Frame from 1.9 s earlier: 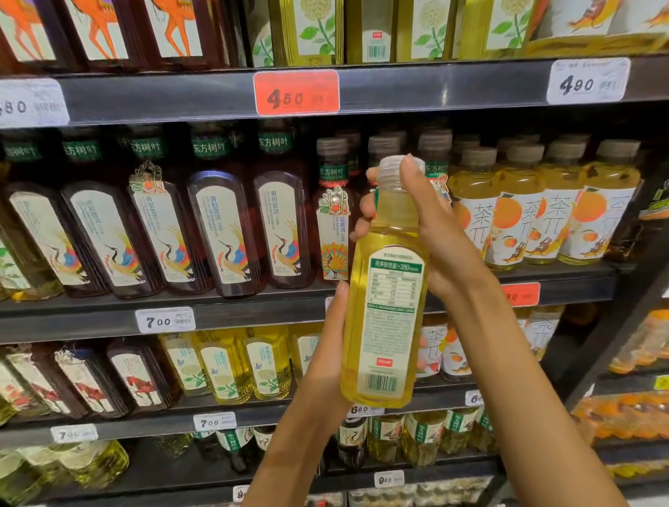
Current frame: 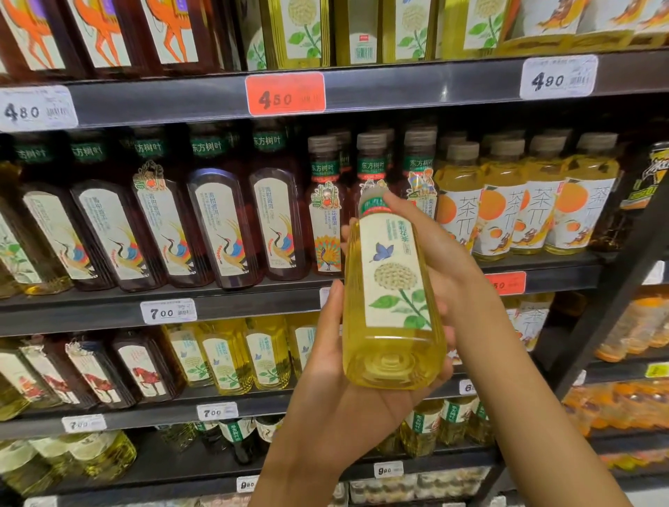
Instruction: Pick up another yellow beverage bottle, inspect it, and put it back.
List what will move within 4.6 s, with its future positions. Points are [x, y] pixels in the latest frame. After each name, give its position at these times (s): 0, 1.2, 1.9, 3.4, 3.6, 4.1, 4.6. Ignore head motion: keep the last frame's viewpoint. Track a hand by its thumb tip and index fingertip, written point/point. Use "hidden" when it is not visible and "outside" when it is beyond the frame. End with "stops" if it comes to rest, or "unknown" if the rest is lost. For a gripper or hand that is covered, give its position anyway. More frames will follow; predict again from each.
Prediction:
yellow jasmine tea bottle with red-striped green neck band: [389, 293] [387, 268] [383, 266] [399, 256] [395, 226] outside outside
left hand: [362, 278]/[430, 291] [387, 334]/[371, 264] [345, 265]/[402, 277] [388, 255]/[400, 250] [359, 218]/[409, 219] [403, 11]/outside outside
right hand: [376, 195]/[347, 221] [379, 228]/[361, 163] [387, 153]/[351, 150] [409, 113]/[384, 135] [404, 99]/[385, 103] outside outside

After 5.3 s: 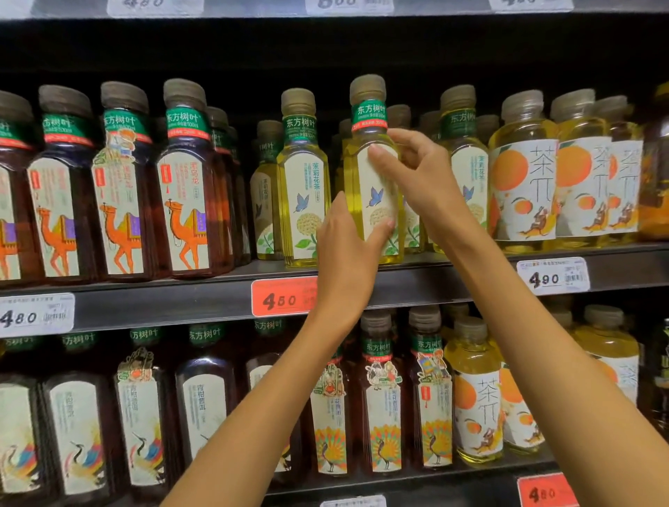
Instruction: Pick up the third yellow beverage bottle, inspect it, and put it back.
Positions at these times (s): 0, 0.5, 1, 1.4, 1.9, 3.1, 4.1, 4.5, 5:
yellow jasmine tea bottle with red-striped green neck band: [372, 183] [365, 186] [357, 198] stops
yellow jasmine tea bottle with green neck band: [463, 172] [463, 172] [463, 172] [499, 169] [621, 152] outside outside outside outside
left hand: [393, 212]/[359, 195] [370, 237]/[345, 198] [433, 218]/[421, 172] [473, 225]/[428, 212] [498, 223]/[455, 198] outside outside outside unknown
right hand: [371, 149]/[383, 134] [359, 157]/[377, 147] [451, 116]/[475, 84] [446, 117]/[462, 80] [516, 90]/[532, 70] [456, 346]/[445, 361] [460, 354]/[443, 356] [451, 351]/[437, 364] unknown

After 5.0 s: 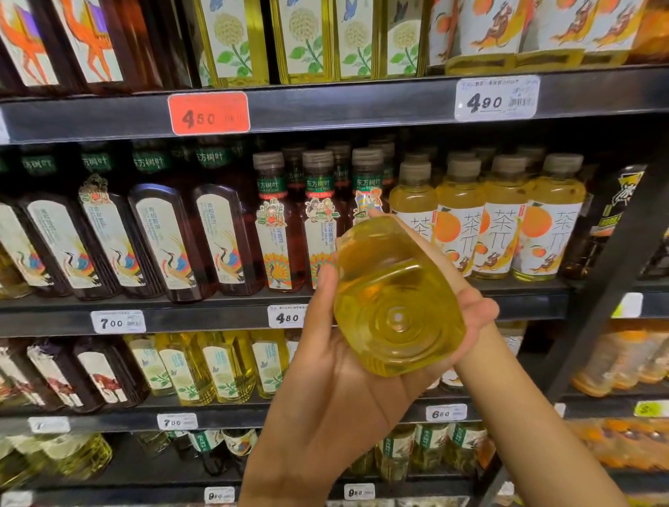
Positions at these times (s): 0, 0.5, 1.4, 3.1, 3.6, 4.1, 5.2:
yellow jasmine tea bottle with green neck band: [383, 299] [393, 296] [402, 255] [399, 288] [394, 291] [398, 281] [448, 107]

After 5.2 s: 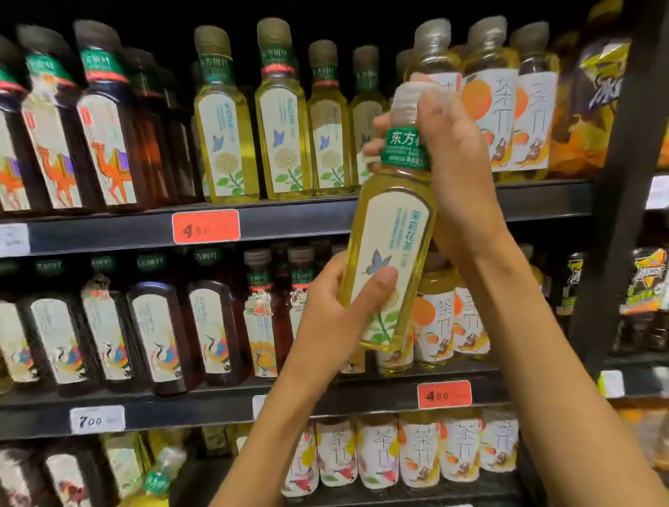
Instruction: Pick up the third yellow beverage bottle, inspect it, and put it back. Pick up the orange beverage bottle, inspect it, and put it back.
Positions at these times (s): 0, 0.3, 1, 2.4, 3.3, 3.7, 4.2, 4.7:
yellow jasmine tea bottle with green neck band: [393, 235] [380, 106] [371, 120] [364, 132] stops
orange peach tea bottle with white label: [435, 75] [435, 75] [435, 75] [490, 87] [666, 293] [575, 363] [553, 386] [566, 404]
left hand: [407, 261]/[402, 247] [386, 134]/[378, 130] [384, 141]/[364, 143] [462, 155]/[409, 144] [633, 372]/[527, 302] [524, 378]/[517, 359] [484, 377]/[496, 358] [492, 398]/[514, 383]
right hand: [419, 100]/[400, 92] outside [359, 65]/[380, 18] [431, 70]/outside [559, 175]/[483, 190] [489, 232]/[465, 244] [483, 262]/[457, 279] [487, 272]/[469, 288]

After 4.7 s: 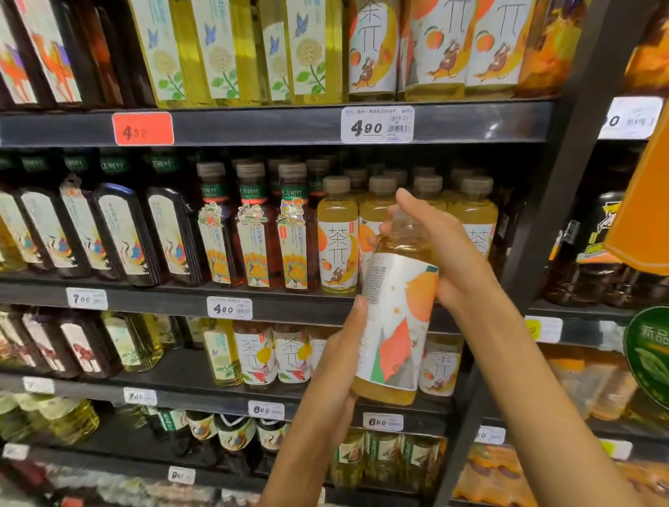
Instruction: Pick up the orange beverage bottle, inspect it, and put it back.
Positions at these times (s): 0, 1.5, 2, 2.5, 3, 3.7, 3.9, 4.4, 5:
orange peach tea bottle with white label: [397, 308] [383, 288] [378, 266] [374, 273] [419, 278] [404, 288] [396, 287] [394, 283] [401, 270]
left hand: [362, 306]/[399, 300] [363, 312]/[398, 307] [396, 337]/[376, 276] [384, 295]/[371, 247] [413, 324]/[413, 307] [367, 269]/[411, 267] [368, 266]/[392, 256] [354, 272]/[392, 268] [368, 274]/[399, 267]
right hand: [395, 191]/[384, 209] [374, 191]/[372, 193] [381, 175]/[365, 166] [366, 299]/[366, 223] [458, 167]/[401, 167] [408, 176]/[378, 190] [401, 179]/[374, 196] [399, 159]/[377, 185] [399, 151]/[380, 179]

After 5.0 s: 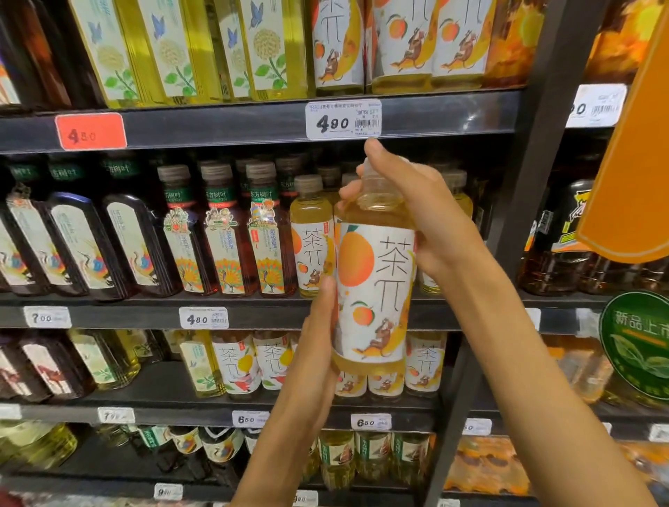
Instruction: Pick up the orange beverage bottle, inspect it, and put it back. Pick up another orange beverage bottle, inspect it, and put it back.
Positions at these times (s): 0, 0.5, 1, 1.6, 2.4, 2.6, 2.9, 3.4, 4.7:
orange peach tea bottle with white label: [374, 272] [376, 238] outside outside outside stops
orange peach tea bottle with white label: [401, 31] [401, 31] [401, 31] [401, 31] [401, 31] outside outside outside [382, 222]
left hand: [339, 278]/[373, 268] [355, 243]/[376, 235] [363, 28]/[333, 8] [361, 31]/outside [353, 51]/outside [352, 54]/outside [412, 64]/outside [464, 58]/outside [354, 206]/[389, 200]
right hand: [364, 146]/[346, 177] [360, 120]/[346, 145] outside outside outside outside outside outside [380, 89]/[358, 119]

